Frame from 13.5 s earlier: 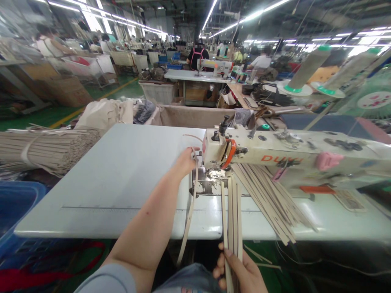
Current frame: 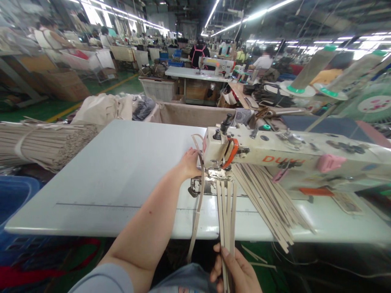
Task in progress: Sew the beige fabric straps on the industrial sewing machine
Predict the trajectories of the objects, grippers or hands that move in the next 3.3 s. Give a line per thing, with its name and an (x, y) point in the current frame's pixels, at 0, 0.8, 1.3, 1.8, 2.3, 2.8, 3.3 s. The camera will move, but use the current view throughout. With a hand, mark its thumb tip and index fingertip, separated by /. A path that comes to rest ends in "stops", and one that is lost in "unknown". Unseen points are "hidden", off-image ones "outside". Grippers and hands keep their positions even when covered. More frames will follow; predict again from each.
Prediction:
long beige fabric strap: (200, 202) (193, 195) (189, 191) (194, 191) stops
right hand: (221, 243)/(214, 248) (220, 246)/(214, 241) (214, 239)/(213, 240) (213, 233)/(213, 234) (213, 230)/(215, 229) (212, 227)/(214, 226) (213, 224)/(215, 227)

